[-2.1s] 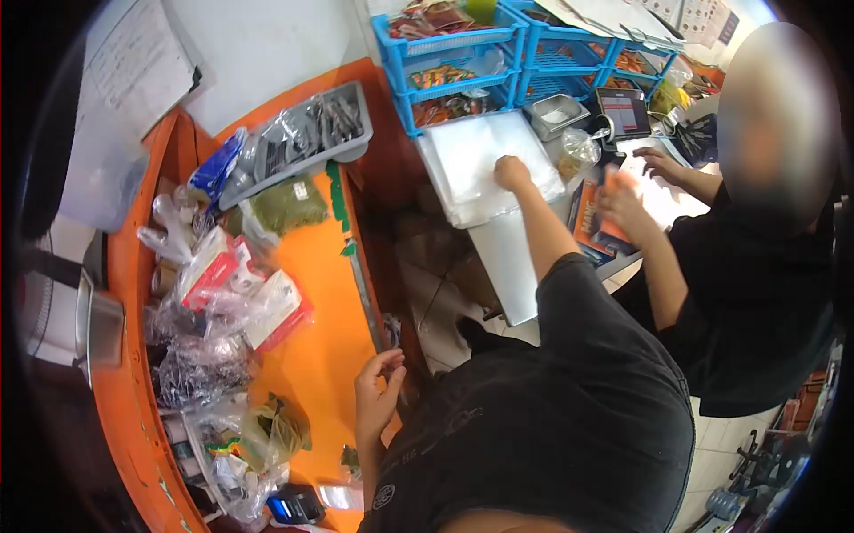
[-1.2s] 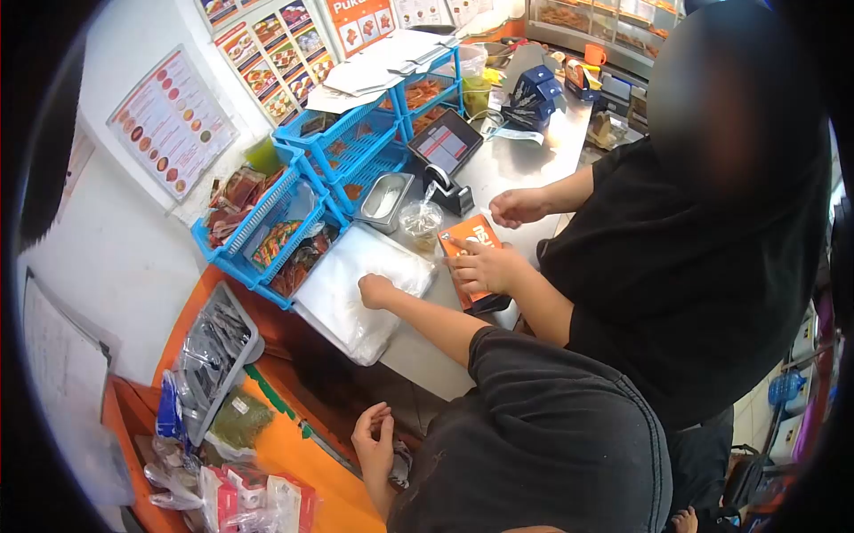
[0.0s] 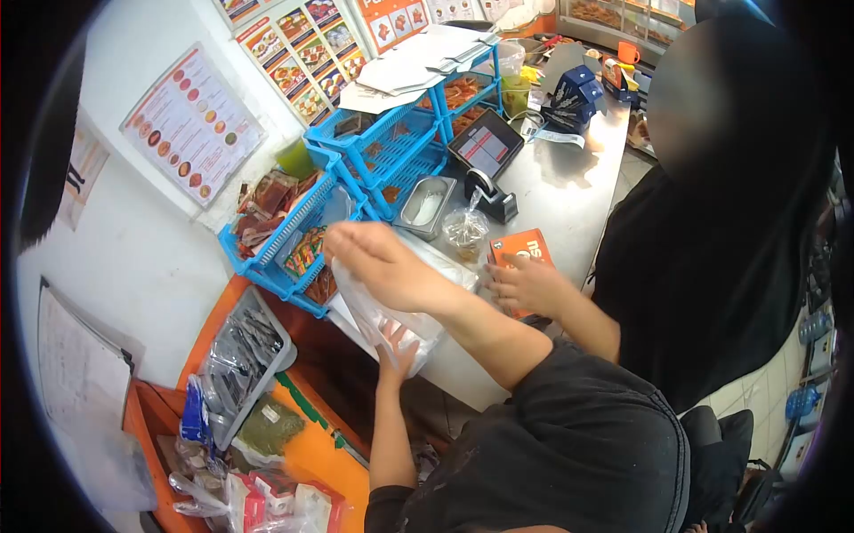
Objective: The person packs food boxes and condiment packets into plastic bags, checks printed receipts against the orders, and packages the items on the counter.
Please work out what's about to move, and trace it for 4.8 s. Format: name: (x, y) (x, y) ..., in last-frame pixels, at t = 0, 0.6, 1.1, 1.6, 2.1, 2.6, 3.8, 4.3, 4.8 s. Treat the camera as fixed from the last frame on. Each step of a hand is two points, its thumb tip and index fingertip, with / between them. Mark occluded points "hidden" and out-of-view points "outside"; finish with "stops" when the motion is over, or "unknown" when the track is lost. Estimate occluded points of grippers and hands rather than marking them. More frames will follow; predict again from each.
clear plastic carrier bag: (380, 309) (349, 426) (379, 494) (416, 483) (366, 484) (418, 531) outside outside outside
left hand: (414, 344)/(403, 324) (330, 442)/(334, 431) (357, 501)/(344, 492) (421, 492)/(426, 498) outside outside outside outside outside
right hand: (330, 243)/(338, 263) (353, 389)/(351, 391) (395, 463)/(399, 467) (396, 498)/(405, 500) (373, 377)/(393, 374) (372, 450)/(383, 450) outside outside outside

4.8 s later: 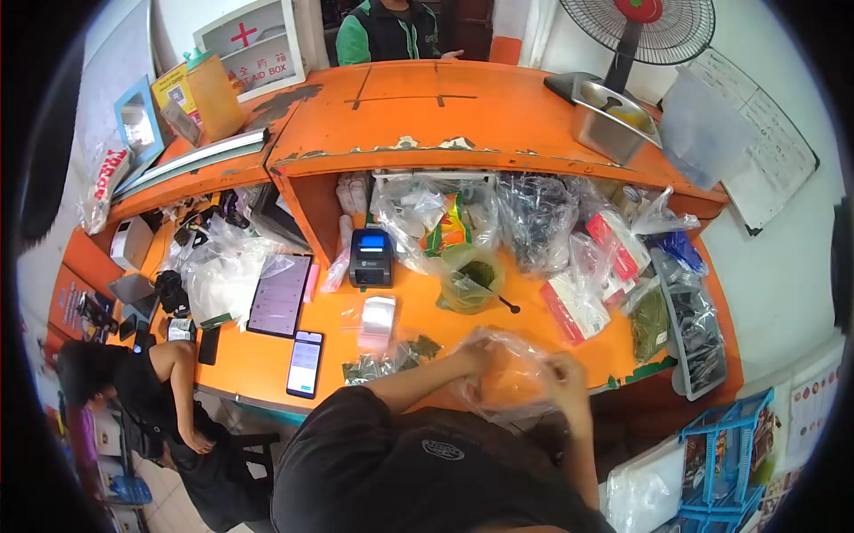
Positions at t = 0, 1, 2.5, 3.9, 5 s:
clear plastic carrier bag: (510, 373) (504, 365) (511, 367) (512, 368) (517, 357)
bagged red and white food box: (618, 243) (618, 243) (638, 292) (621, 352) (618, 358)
left hand: (486, 375)/(493, 358) (480, 381)/(492, 348) (489, 383)/(493, 341) stops
right hand: (536, 380)/(547, 361) (503, 395)/(523, 346) (658, 303)/(659, 298) (642, 334)/(665, 337) (586, 224)/(593, 205)

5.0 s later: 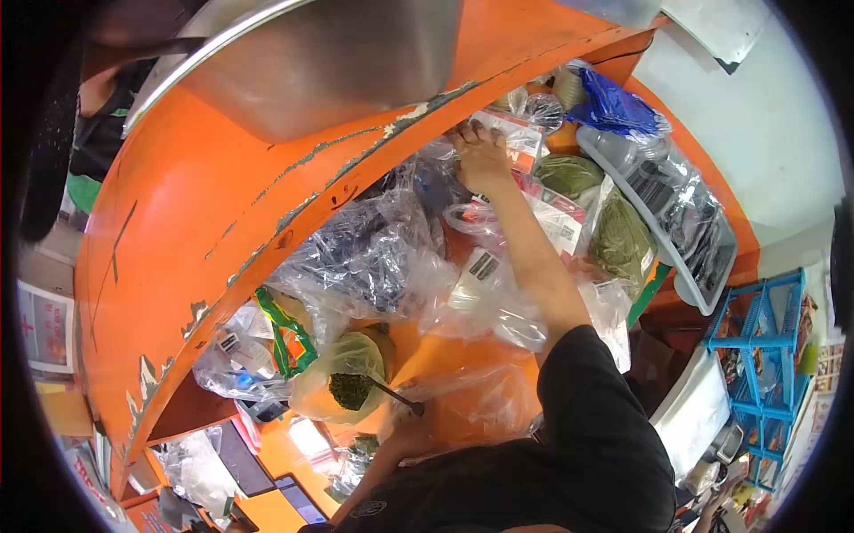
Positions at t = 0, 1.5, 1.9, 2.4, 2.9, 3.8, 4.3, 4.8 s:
clear plastic carrier bag: (467, 402) (465, 409) (472, 410) (469, 400) (467, 396) (471, 403) (507, 408) (507, 408)
bagged navy and orange food box: hidden (643, 272) (643, 365) (679, 301) (650, 252) (665, 265) (678, 275) (620, 280)
left hand: (453, 444)/(429, 397) (449, 439)/(425, 391) (456, 433)/(429, 391) (454, 446)/(425, 405) (461, 448)/(432, 405) (456, 443)/(443, 400) outside/(605, 487) unknown
right hand: (458, 167)/(452, 130) (686, 231)/(687, 220) (684, 343)/(681, 329) (717, 300)/(718, 290) (691, 236)/(692, 225) (712, 224)/(701, 217) (731, 233)/(723, 219) (687, 260)/(692, 247)

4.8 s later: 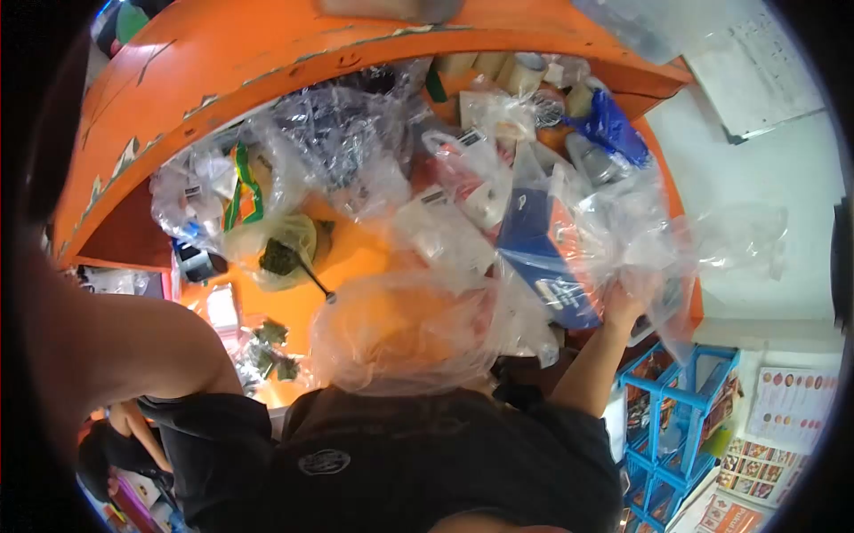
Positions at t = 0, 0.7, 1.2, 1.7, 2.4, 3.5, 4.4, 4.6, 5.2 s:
clear plastic carrier bag: (407, 333) (407, 333) (407, 333) (401, 327) (371, 343) (374, 334) stops
stack of orange Mang Katsu boxes: hidden hidden hidden hidden outside (525, 528) (522, 520) (521, 512) (522, 514)
bagged navy and orange food box: (550, 253) (511, 108) hidden hidden hidden hidden hidden hidden hidden
right hand: (619, 262)/(628, 251) (540, 107)/(540, 106) (510, 134)/(493, 120) (413, 321)/(404, 316) (389, 384)/(391, 364) outside/(501, 525) outside/(523, 525) outside/(517, 523) outside/(516, 520)

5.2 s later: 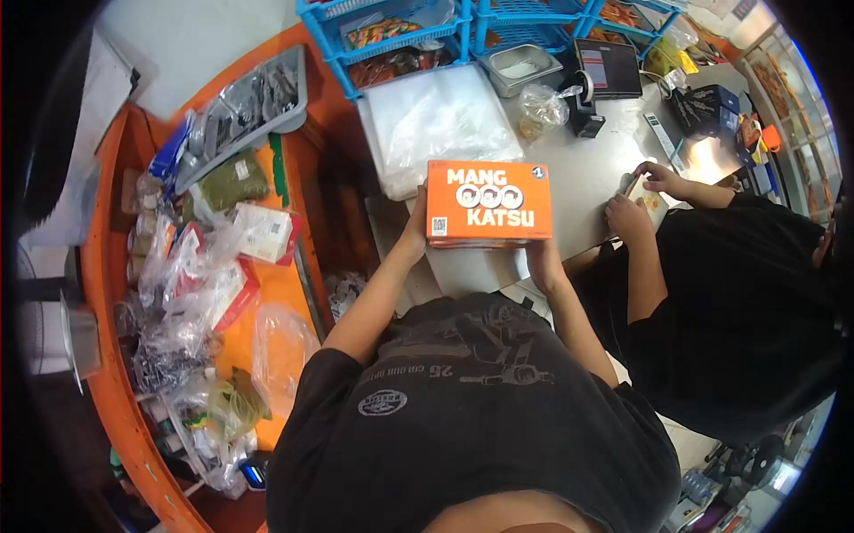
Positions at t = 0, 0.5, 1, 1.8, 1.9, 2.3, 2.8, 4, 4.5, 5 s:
clear plastic carrier bag: (283, 354) (283, 354) (283, 354) (283, 354) (283, 354) (316, 369) (287, 353) (271, 350) (267, 349) (262, 371)
stack of orange Mang Katsu boxes: (488, 203) (491, 199) (439, 237) (260, 369) stops
left hand: (424, 190)/(440, 183) (398, 195)/(427, 197) (352, 242)/(379, 220) (250, 409)/(258, 385) (251, 410)/(260, 392) (265, 392)/(266, 388) (280, 411)/(274, 401) (262, 410)/(261, 399) (249, 402)/(250, 390) (234, 441)/(232, 441)
right hand: (543, 218)/(523, 205) (561, 201)/(529, 200) (490, 220)/(466, 214) (255, 336)/(262, 332) (252, 327)/(262, 327) (257, 308)/(262, 304) (288, 317)/(296, 304) (285, 328)/(291, 320) (241, 331)/(241, 336) (245, 340)/(259, 328)

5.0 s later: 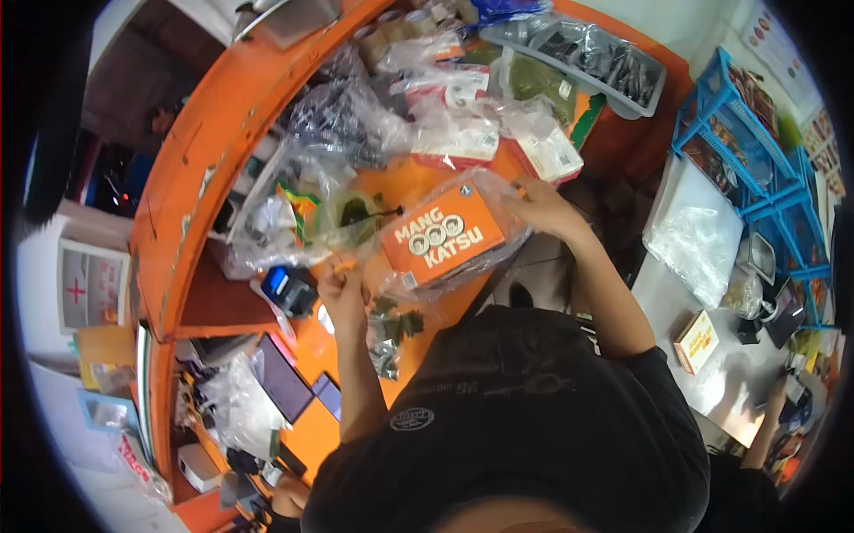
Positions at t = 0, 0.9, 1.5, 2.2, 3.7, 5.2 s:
clear plastic carrier bag: (447, 237) (409, 236) (418, 228) (463, 237) stops
small white and yellow food box: (695, 341) (695, 341) (695, 341) (690, 344) (672, 315) (570, 223)
printed paper receipt: (776, 385) (776, 385) (696, 327) (687, 315) (654, 253) hidden
left hand: (357, 261)/(351, 258) (403, 287)/(399, 286) (386, 287)/(384, 289) (655, 342)/(651, 336) (630, 225)/(667, 228) (381, 282)/(344, 283)
right hand: (493, 207)/(502, 211) (735, 330)/(742, 328) (709, 357)/(714, 332) (695, 337)/(706, 333) (675, 317)/(702, 303) (593, 218)/(576, 206)

